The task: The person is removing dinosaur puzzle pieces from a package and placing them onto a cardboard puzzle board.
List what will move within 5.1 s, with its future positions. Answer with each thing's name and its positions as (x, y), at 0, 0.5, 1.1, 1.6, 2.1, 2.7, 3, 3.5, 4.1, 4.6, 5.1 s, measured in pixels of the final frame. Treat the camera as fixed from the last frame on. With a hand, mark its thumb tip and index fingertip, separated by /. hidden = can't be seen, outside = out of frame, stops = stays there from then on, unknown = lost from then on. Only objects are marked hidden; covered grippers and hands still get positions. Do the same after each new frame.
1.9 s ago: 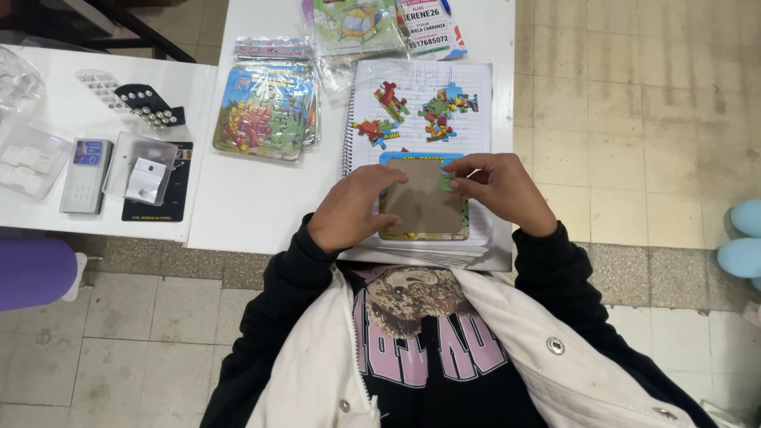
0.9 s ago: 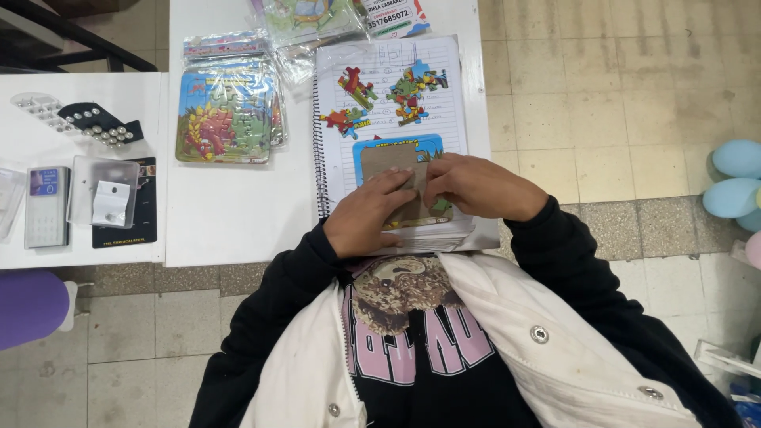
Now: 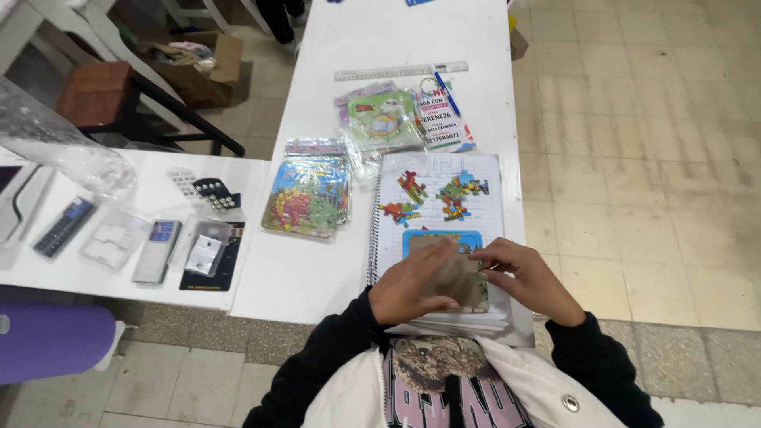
light green puzzle piece: (471, 265) (455, 265) (443, 258) (460, 215) (449, 209) stops
blue puzzle piece with yellow patch: (470, 183) (470, 183) (470, 183) (470, 183) (465, 182) (448, 203) (444, 228) (448, 240) (427, 234) (427, 235) (430, 191)
left hand: (453, 307)/(454, 243) (446, 274)/(446, 265) (430, 263)/(437, 261) (414, 250)/(423, 238) (428, 241)/(433, 224) (428, 221)/(427, 202) (431, 234)/(437, 224) (434, 246)/(436, 237) (414, 236)/(418, 226) (408, 238)/(410, 226) (408, 219)/(407, 199)
right hand: (485, 276)/(472, 259) (469, 267)/(462, 256) (457, 264)/(451, 247) (476, 220)/(471, 205) (464, 196)/(471, 180) (465, 207)/(459, 201) (459, 224)/(450, 215) (467, 241)/(461, 229) (462, 256)/(458, 242) (445, 243)/(438, 226) (445, 216)/(439, 198)

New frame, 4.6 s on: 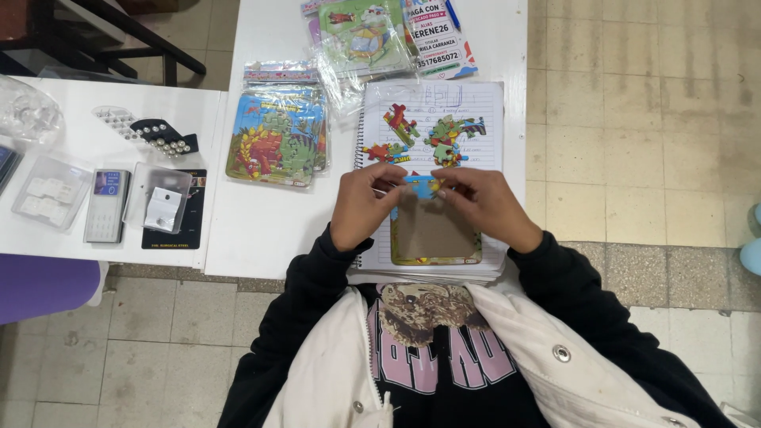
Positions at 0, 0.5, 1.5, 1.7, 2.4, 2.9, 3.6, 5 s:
blue puzzle piece with yellow patch: (422, 185) (426, 133) stops
blue puzzle piece with yellow lettering: (396, 157) (409, 163) (434, 174) (433, 179) (421, 193) stops
left hand: (401, 189)/(403, 175) (401, 165)/(400, 142) (426, 185)/(427, 168) (422, 188)/(423, 170) (409, 205)/(408, 189) (411, 200)/(409, 197) stops
right hand: (442, 194)/(435, 173) (443, 162)/(438, 141) (454, 181)/(447, 161) (454, 191)/(449, 171) (437, 207)/(434, 197) (427, 208)/(427, 194) stops

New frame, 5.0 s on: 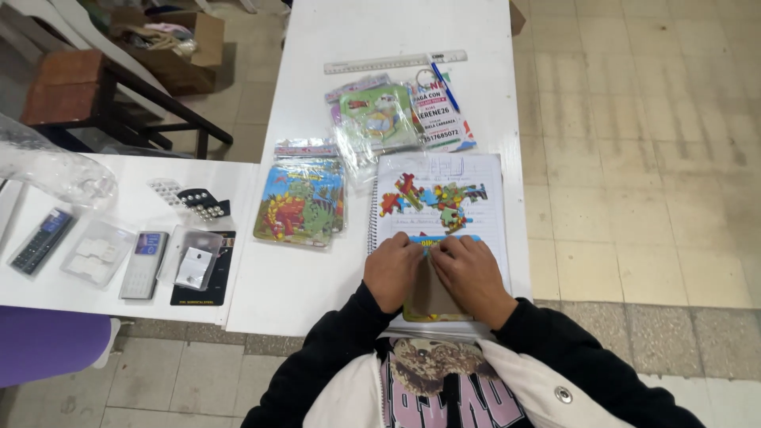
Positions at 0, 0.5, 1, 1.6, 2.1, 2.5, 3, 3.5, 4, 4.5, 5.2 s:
left hand: (418, 256)/(418, 257) (415, 264)/(420, 255) (422, 257)/(423, 248) (358, 204)/(403, 241) (342, 203)/(396, 193) (338, 204)/(395, 195) (384, 241)/(381, 236) (404, 279)/(398, 283) (386, 318)/(393, 315) (380, 265)/(424, 258) (354, 207)/(410, 193)
right hand: (436, 264)/(435, 253) (435, 268)/(432, 256) (439, 269)/(434, 245) (522, 194)/(501, 237) (524, 189)/(464, 188) (518, 191)/(460, 192) (478, 239)/(463, 225) (473, 285)/(475, 289) (478, 303)/(478, 302) (459, 274)/(444, 267) (467, 233)/(453, 210)

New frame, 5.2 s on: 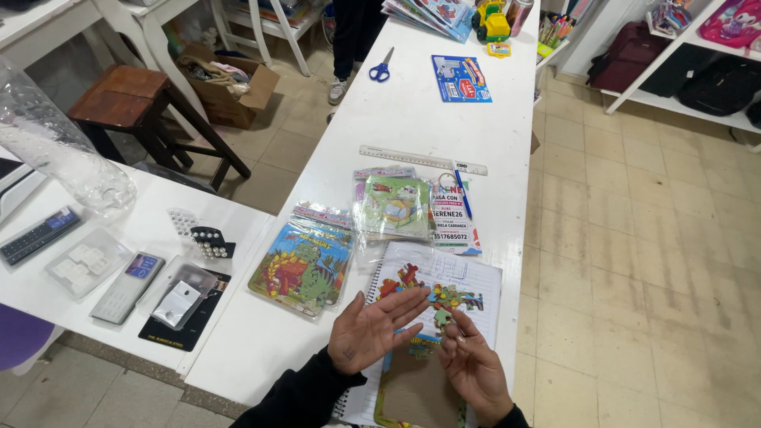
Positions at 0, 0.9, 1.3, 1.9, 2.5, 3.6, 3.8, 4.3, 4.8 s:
left hand: (360, 289)/(417, 288) (365, 284)/(406, 280) (356, 286)/(411, 309) (346, 280)/(394, 292) (346, 280)/(392, 292) (363, 284)/(407, 282) (363, 283)/(409, 283) (336, 276)/(390, 262) (328, 277)/(388, 262)
right hand: (462, 340)/(453, 312) (488, 315)/(452, 292) (506, 312)/(468, 289) (498, 318)/(469, 318) (496, 319)/(457, 314) (499, 320)/(469, 301) (500, 317)/(466, 299) (504, 311)/(465, 287) (519, 313)/(474, 285)

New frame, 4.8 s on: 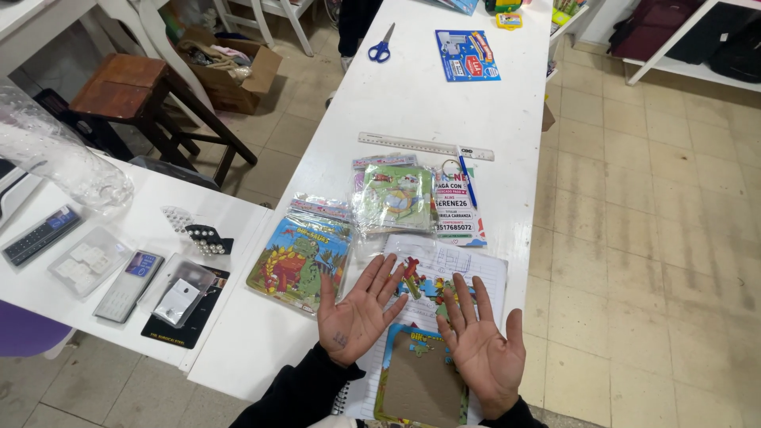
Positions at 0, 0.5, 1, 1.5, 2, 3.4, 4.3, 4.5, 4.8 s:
blue puzzle piece with yellow patch: (429, 288) (429, 288) (429, 288) (429, 288) (429, 288) (417, 307) hidden hidden hidden
red puzzle piece: (410, 267) (410, 267) (410, 267) (410, 267) (410, 267) (410, 267) (404, 296) (407, 304) (407, 305)
left hand: (321, 272)/(384, 255) (325, 269)/(388, 254) (325, 272)/(391, 257) (322, 269)/(380, 250) (415, 321)/(418, 297) (415, 315)/(417, 304) (406, 304)/(399, 272) (409, 305)/(412, 291) (411, 308)/(412, 297)
right hand: (520, 307)/(474, 277) (519, 305)/(473, 275) (519, 307)/(475, 279) (567, 313)/(525, 278) (473, 311)/(474, 290) (442, 311)/(440, 305) (424, 300)/(422, 289) (430, 303)/(421, 288) (433, 307)/(426, 292)

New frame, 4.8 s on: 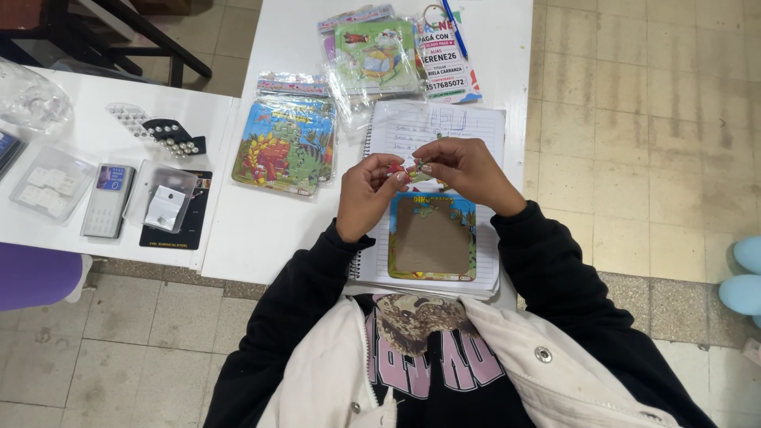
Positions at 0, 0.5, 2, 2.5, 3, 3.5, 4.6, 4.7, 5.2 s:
green and yellow puzzle piece: hidden hidden (452, 254) (457, 148) (432, 158) (407, 154) (414, 149) stops
left hand: (403, 174)/(403, 164) (399, 174)/(397, 156) (426, 271)/(438, 249) (422, 193)/(422, 181) (414, 185)/(424, 168) (406, 163)/(407, 146) (368, 146)/(361, 135) (364, 146)/(366, 134) (334, 134)/(365, 133)
right hand: (425, 169)/(417, 157) (458, 158)/(448, 144) (461, 250)/(453, 237) (473, 155)/(464, 141) (429, 155)/(440, 145) (417, 159)/(417, 156) (422, 143)/(421, 115) (422, 143)/(420, 119) (425, 144)/(416, 136)

